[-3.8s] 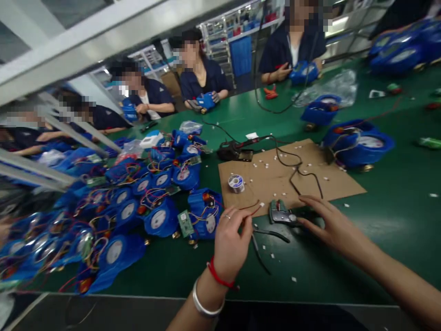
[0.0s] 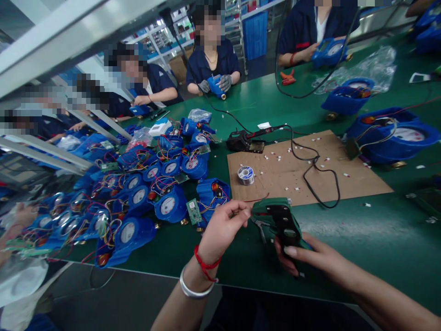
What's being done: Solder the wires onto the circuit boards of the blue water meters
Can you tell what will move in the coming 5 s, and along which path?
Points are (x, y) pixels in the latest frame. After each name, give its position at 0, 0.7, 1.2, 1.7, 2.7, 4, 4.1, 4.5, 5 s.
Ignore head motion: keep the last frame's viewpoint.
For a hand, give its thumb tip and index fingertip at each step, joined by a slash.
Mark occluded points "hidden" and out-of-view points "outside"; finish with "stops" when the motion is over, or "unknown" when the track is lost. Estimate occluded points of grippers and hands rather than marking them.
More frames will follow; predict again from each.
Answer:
green and black wire stripper: (284, 225) (304, 223) (303, 220) stops
black soldering iron: (260, 133) (260, 133) (260, 133) (259, 132) (306, 180) stops
left hand: (251, 210)/(254, 214) (255, 226)/(258, 221) (257, 195)/(262, 194) (254, 196)/(256, 196) stops
right hand: (283, 250)/(280, 257) (320, 233)/(315, 213) (285, 185)/(280, 178) (253, 133)/(254, 135) (290, 181)/(291, 179) (288, 183)/(288, 183) stops

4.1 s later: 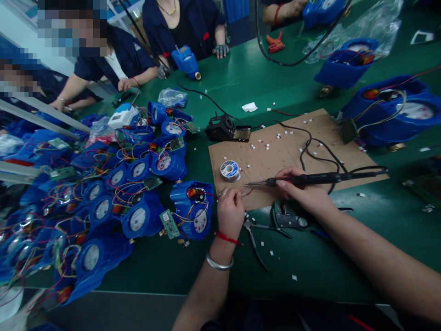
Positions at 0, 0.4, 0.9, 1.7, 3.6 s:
black soldering iron: (302, 180) (306, 179) (304, 180) (309, 178) (290, 141)
right hand: (277, 182)/(277, 180) (278, 182)/(277, 179) (276, 185)/(276, 183) (282, 180)/(283, 177) (279, 139)/(275, 130)

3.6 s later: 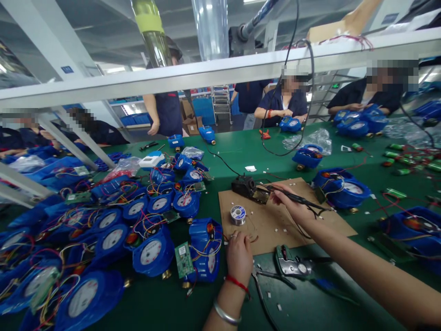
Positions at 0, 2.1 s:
short red wire with white connector: (248, 241) (263, 254)
left hand: (246, 237)/(251, 242) (212, 264)/(199, 245)
right hand: (278, 193)/(274, 187) (289, 291)/(276, 284)

